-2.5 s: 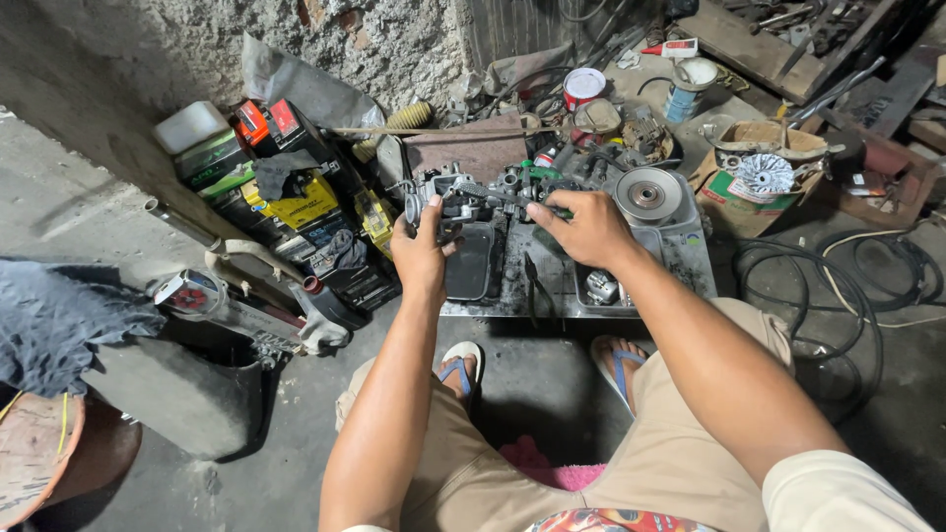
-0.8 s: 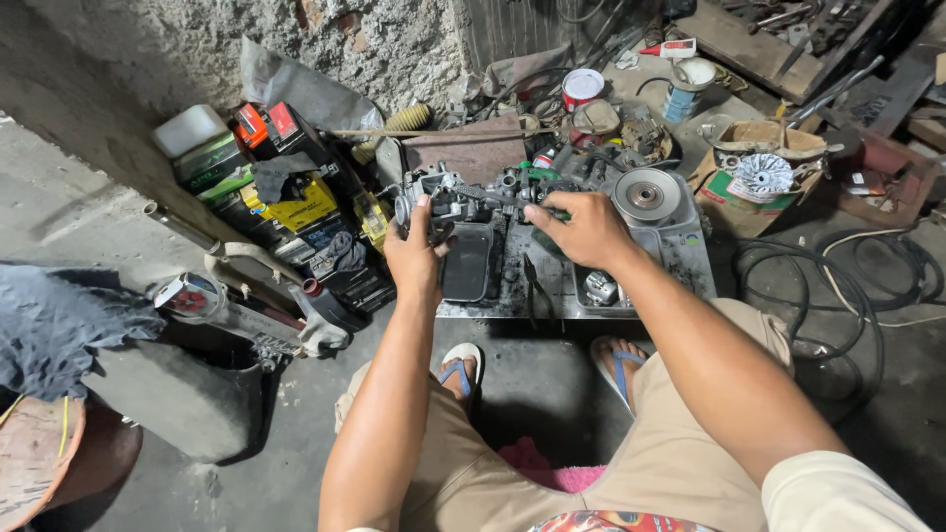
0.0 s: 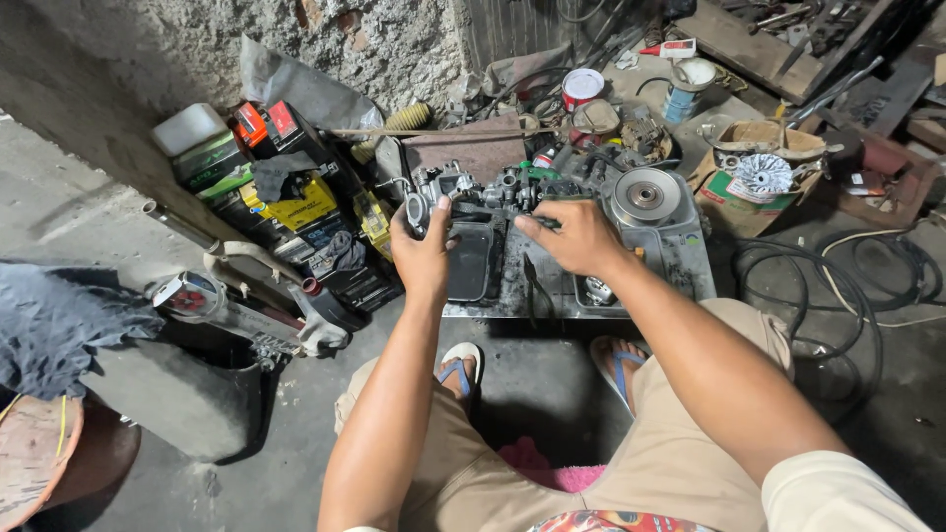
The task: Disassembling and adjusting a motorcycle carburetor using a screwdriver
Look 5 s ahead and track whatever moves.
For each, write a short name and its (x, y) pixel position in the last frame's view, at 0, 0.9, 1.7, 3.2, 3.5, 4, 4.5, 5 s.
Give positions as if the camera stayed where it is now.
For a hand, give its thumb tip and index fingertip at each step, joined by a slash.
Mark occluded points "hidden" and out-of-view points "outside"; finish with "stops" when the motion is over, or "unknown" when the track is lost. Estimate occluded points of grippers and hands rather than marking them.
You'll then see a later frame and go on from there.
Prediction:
left hand: (444, 199)/(407, 204) (439, 197)/(410, 206) (413, 196)/(420, 209) (401, 198)/(420, 207) (402, 196)/(420, 202) (400, 195)/(421, 201) (397, 197)/(424, 204) (376, 202)/(418, 199)

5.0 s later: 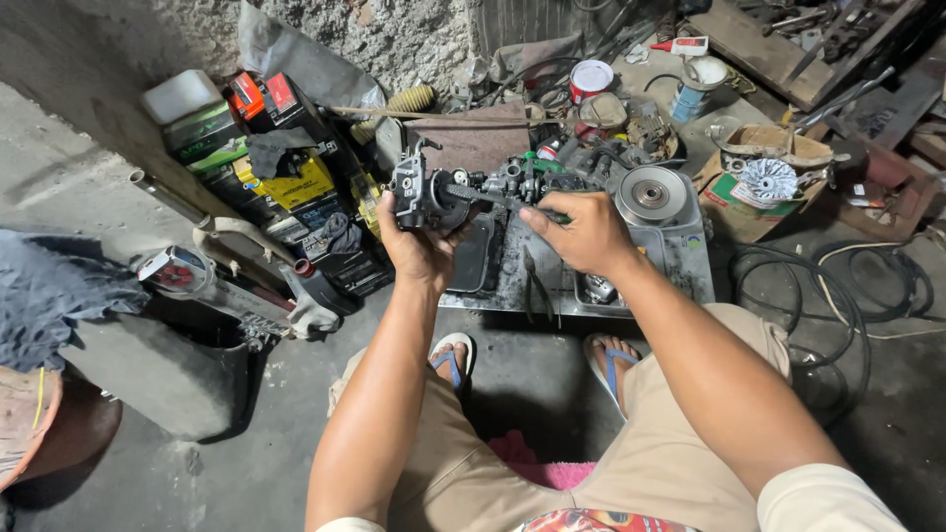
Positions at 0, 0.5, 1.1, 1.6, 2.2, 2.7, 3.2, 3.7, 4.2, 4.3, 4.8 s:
silver metal carburetor body: (427, 195) (454, 196) (458, 195) (462, 194) (459, 195) (467, 192) (459, 188) (465, 191) stops
slim green-handled brush tool: (513, 204) (518, 219) (525, 219) (527, 218) (526, 214) (528, 212) (521, 215) (526, 217) stops
left hand: (379, 183)/(422, 182) (433, 184)/(446, 200) (438, 182)/(450, 201) (442, 183)/(453, 201) (435, 180)/(448, 195) (440, 187)/(451, 201) (435, 179)/(450, 195) (440, 178)/(452, 190) stops
right hand: (528, 213)/(541, 226) (517, 228)/(537, 234) (522, 226)/(537, 225) (523, 226)/(538, 226) (528, 216)/(536, 225) (534, 214)/(537, 226) (524, 223)/(531, 226) (528, 226)/(534, 227) (530, 231)/(534, 223) (532, 228)/(535, 222) (536, 225)/(538, 225)

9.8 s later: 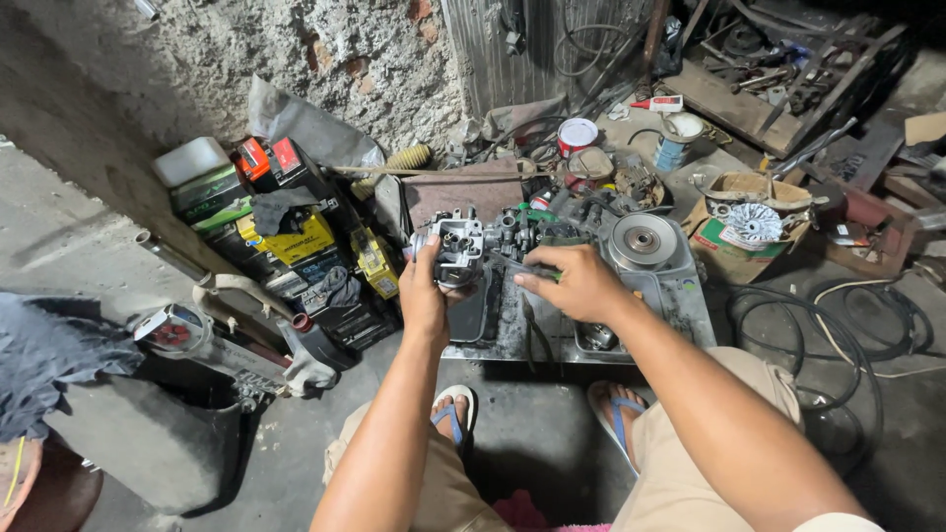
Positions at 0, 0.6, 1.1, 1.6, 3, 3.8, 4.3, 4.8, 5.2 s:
right hand: (529, 281)/(529, 271) (529, 272)/(523, 274) (529, 271)/(526, 264) (527, 270)/(522, 265) (538, 275)/(535, 267) (538, 276)/(533, 272) (531, 283)/(528, 290) (534, 280)/(528, 290) (534, 280)/(532, 278)

